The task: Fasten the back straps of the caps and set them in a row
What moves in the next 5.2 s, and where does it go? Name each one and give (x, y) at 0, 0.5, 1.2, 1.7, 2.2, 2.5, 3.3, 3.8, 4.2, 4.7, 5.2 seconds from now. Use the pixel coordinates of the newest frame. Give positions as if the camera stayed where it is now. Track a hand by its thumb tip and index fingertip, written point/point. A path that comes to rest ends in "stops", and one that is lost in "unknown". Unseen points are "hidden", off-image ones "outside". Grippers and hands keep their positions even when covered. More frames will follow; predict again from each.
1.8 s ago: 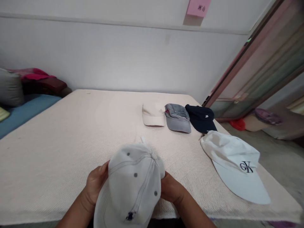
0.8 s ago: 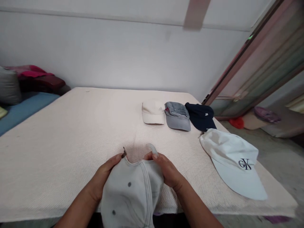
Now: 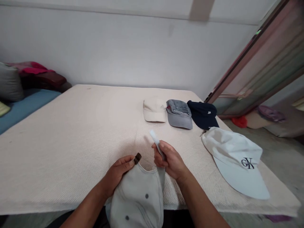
pale baseball cap with navy polo logo: (136, 199) (139, 202) (138, 202) (139, 203) (138, 204) (138, 205) (138, 206) (137, 208) (136, 211) stops
left hand: (136, 162)/(139, 163) (143, 164)/(146, 168) (139, 164)/(141, 168) (139, 166)/(140, 170) (140, 167)/(142, 171) (141, 168)/(143, 172) (142, 168)/(142, 174) (142, 171)/(140, 178) (143, 175)/(141, 181) (143, 176)/(142, 181) (143, 174)/(145, 177)
right hand: (161, 143)/(155, 147) (148, 155)/(145, 160) (153, 159)/(155, 164) (151, 161)/(153, 166) (149, 165)/(150, 170) (149, 163)/(151, 169) (147, 167)/(151, 172) (147, 169)/(150, 173) (148, 174)/(150, 177) (147, 172)/(149, 176) (146, 170)/(149, 174)

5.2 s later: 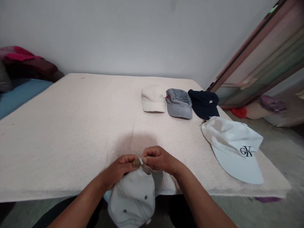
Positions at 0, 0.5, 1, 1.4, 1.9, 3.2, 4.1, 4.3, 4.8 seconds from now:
left hand: (140, 163)/(142, 166) (139, 161)/(142, 162) (139, 160)/(141, 161) (139, 160)/(141, 162) (139, 161)/(138, 166) (140, 166)/(139, 172) stops
right hand: (142, 160)/(146, 164) (144, 153)/(148, 157) (143, 154)/(147, 158) (142, 156)/(147, 159) (143, 159)/(146, 162) (146, 166)/(147, 169) (146, 164)/(141, 159) (144, 164)/(145, 163) (143, 164)/(144, 162)

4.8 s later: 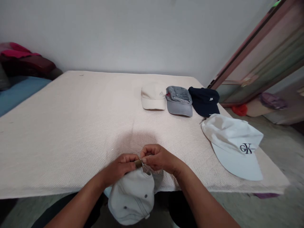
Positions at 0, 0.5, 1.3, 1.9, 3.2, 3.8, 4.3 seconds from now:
left hand: (140, 164)/(137, 169) (141, 162)/(143, 166) (141, 159)/(148, 165) (139, 161)/(143, 162) (140, 166)/(139, 163) (134, 151)/(143, 161) (137, 158)/(140, 164)
right hand: (142, 161)/(144, 159) (143, 158)/(141, 156) (142, 157)/(140, 156) (142, 155)/(143, 152) (143, 161)/(146, 165) (141, 161)/(140, 158) (145, 155)/(143, 154)

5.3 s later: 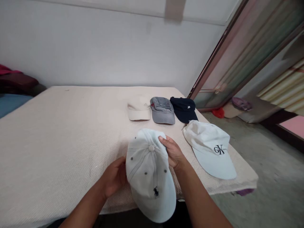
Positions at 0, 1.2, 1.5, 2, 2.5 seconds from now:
pale baseball cap with navy polo logo: (150, 174) (146, 151) stops
left hand: (130, 154)/(138, 157) (116, 151)/(119, 151) (84, 151)/(86, 140) (25, 170)/outside outside
right hand: (159, 137)/(156, 136) (139, 144)/(138, 140) (105, 152)/(112, 134) (100, 139)/(120, 107) (95, 146)/(124, 105)

